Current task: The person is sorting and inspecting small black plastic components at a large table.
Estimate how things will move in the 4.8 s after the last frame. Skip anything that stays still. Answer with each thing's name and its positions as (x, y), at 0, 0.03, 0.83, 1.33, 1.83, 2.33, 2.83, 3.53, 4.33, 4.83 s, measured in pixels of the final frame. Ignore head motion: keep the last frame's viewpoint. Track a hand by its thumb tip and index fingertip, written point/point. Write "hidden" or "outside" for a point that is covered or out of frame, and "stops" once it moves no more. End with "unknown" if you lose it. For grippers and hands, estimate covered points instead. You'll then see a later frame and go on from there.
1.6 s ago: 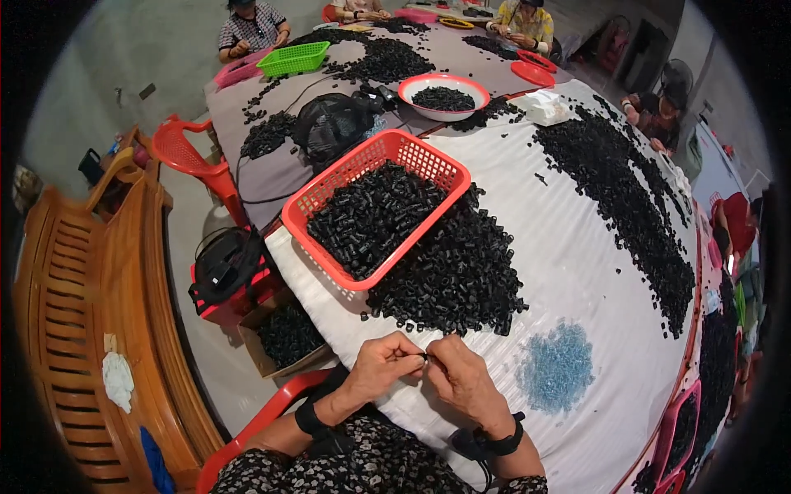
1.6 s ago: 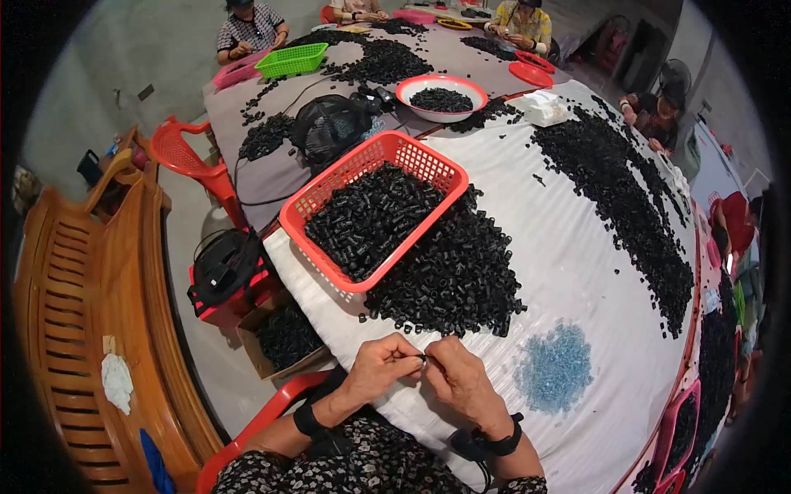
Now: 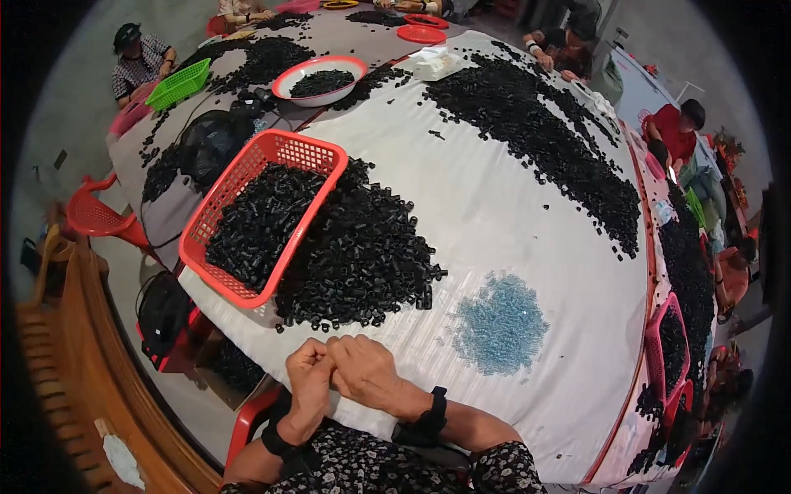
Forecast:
right hand: (337, 367)/(335, 350) (338, 365)/(335, 347) (347, 362)/(345, 348) (344, 361)/(344, 343) (343, 360)/(342, 343) (348, 347)/(342, 340) (349, 349)/(344, 340) (352, 346)/(347, 340) (348, 364)/(340, 351) (342, 366)/(338, 350)

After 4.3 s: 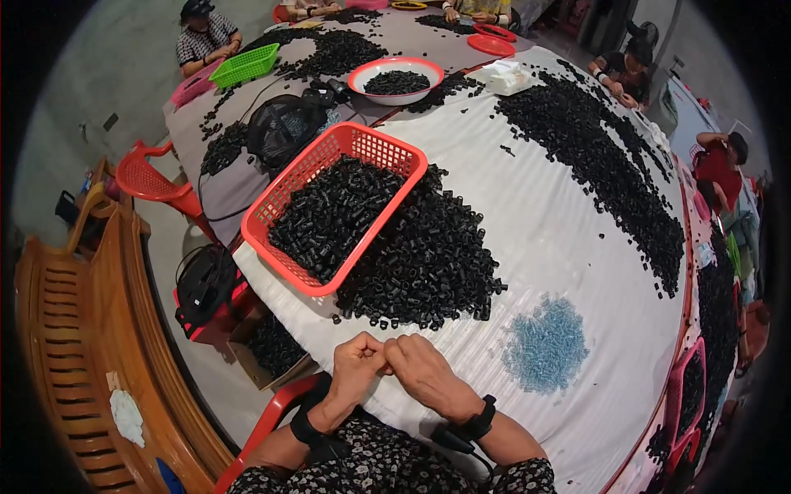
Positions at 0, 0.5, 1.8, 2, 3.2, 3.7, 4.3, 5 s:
left hand: (390, 349)/(387, 352) (393, 349)/(388, 357) (391, 343)/(396, 330) (388, 345)/(394, 341) (385, 333)/(390, 326) (345, 322)/(339, 313) (385, 326)/(388, 311) (399, 336)/(397, 328)
right hand: (397, 363)/(392, 349) (391, 365)/(391, 349) (414, 353)/(421, 330) (481, 355)/(490, 349) (425, 365)/(423, 358) (429, 361)/(427, 356) stops

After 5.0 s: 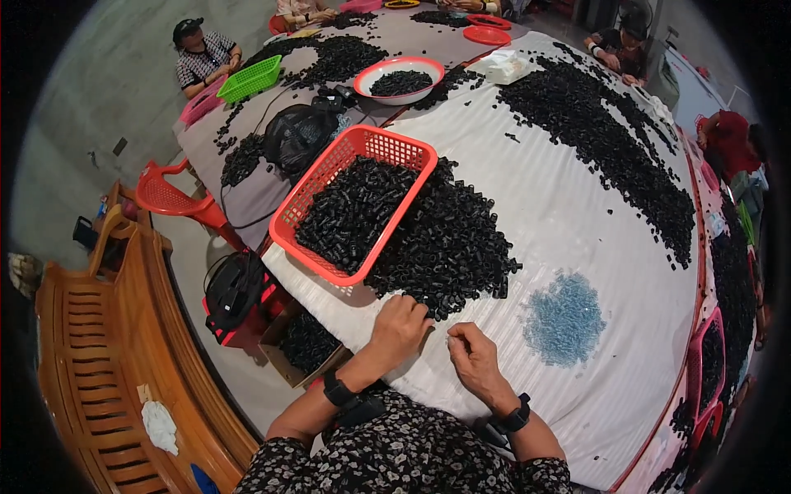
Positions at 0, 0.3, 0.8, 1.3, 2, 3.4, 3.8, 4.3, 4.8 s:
left hand: (424, 319)/(421, 311) (422, 317)/(421, 311) (429, 317)/(430, 311) (428, 315)/(427, 311) (433, 322)/(437, 312) (419, 329)/(424, 319) (424, 326)/(431, 316) (441, 333)/(443, 330) (440, 335)/(442, 330)
right hand: (452, 340)/(453, 333) (453, 340)/(453, 334) (454, 338)/(453, 335) (458, 335)/(457, 334) (479, 316)/(480, 306) (437, 335)/(437, 329) (453, 324)/(447, 316) (460, 327)/(457, 318) (464, 330)/(462, 321)

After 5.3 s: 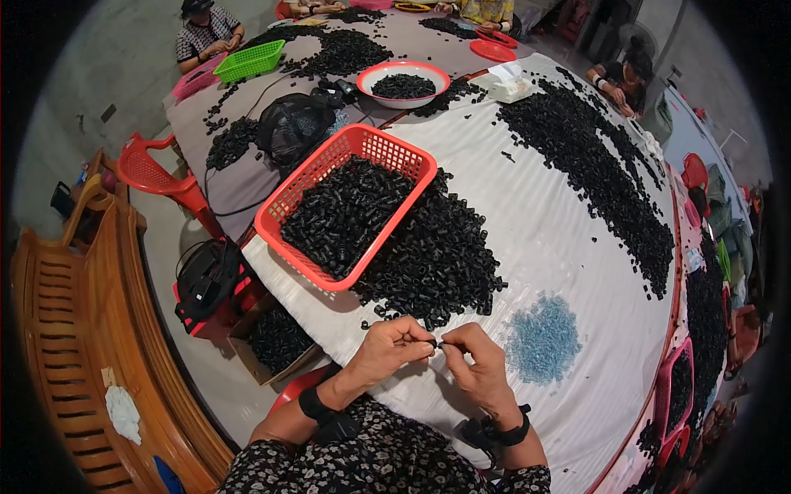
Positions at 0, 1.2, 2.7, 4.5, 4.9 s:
small black plastic component: (434, 343) (436, 345) (436, 352) stops
left hand: (430, 347)/(432, 342) (432, 346)/(434, 342) (433, 358)/(434, 351) (432, 362)/(438, 359) (431, 356)/(436, 352)
right hand: (450, 347)/(450, 339) (451, 349)/(453, 342) (452, 366)/(448, 352) (447, 366)/(449, 364) (451, 360)/(448, 354)

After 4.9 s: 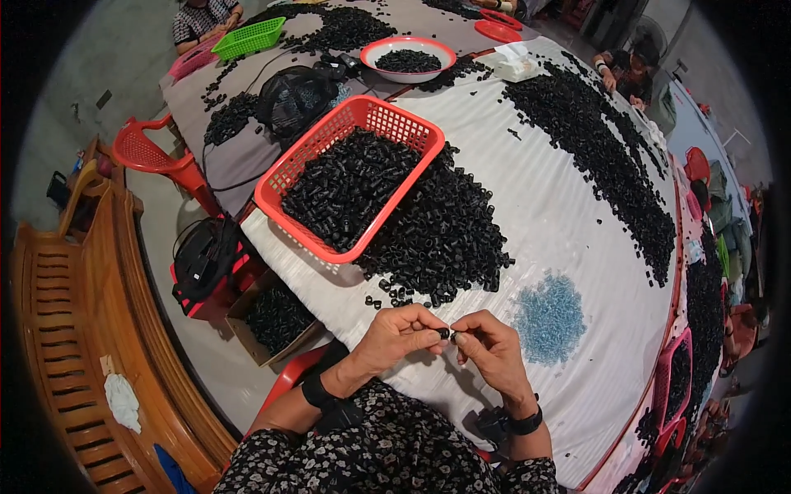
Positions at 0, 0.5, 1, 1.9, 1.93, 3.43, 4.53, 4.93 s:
left hand: (437, 333)/(442, 328) (439, 334)/(443, 327) (442, 337)/(440, 332) (436, 327)/(428, 330) (435, 327)/(427, 329) (356, 229)/(339, 212) (428, 331)/(436, 321) (427, 341)/(427, 335)
right hand: (458, 337)/(455, 330) (457, 334)/(457, 324) (454, 336)/(453, 323) (428, 341)/(432, 311) (427, 341)/(432, 313) (503, 315)/(505, 312) (449, 324)/(449, 318) (442, 342)/(442, 340)

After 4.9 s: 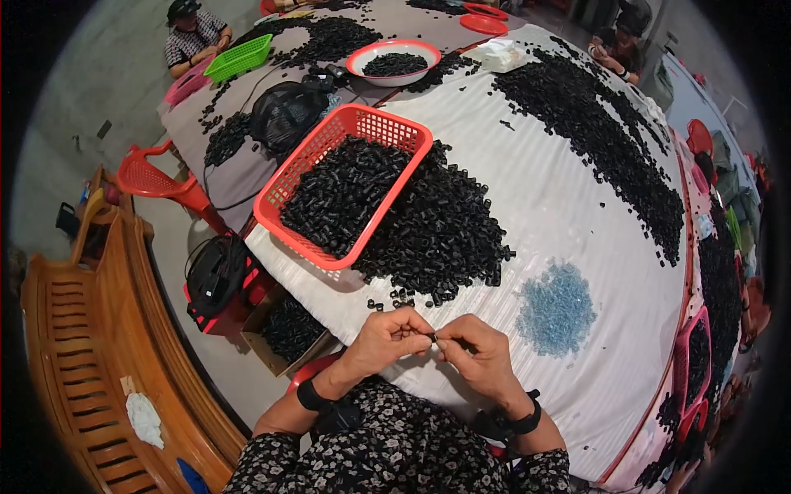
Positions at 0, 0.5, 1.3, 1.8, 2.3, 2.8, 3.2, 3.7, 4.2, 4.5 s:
small black plastic component: (434, 338) (432, 362) (432, 353) (418, 360) (414, 340) (423, 330) (433, 329) (438, 334) hidden hidden
left hand: (428, 340)/(430, 335) (427, 362)/(431, 359) (428, 356)/(432, 353) (416, 359)/(419, 355) (409, 342)/(416, 339) (419, 333)/(423, 328) (428, 333)/(430, 326) (435, 339)/(432, 335) (434, 338)/(425, 338) (434, 340)/(425, 342)
right hand: (444, 340)/(443, 339) (436, 363)/(440, 359) (436, 357)/(441, 351) (423, 358)/(435, 359) (440, 318)/(434, 307) (448, 326)/(442, 319) (448, 330)/(447, 321) (446, 339)/(446, 327) (434, 353)/(436, 337) (425, 356)/(432, 337)

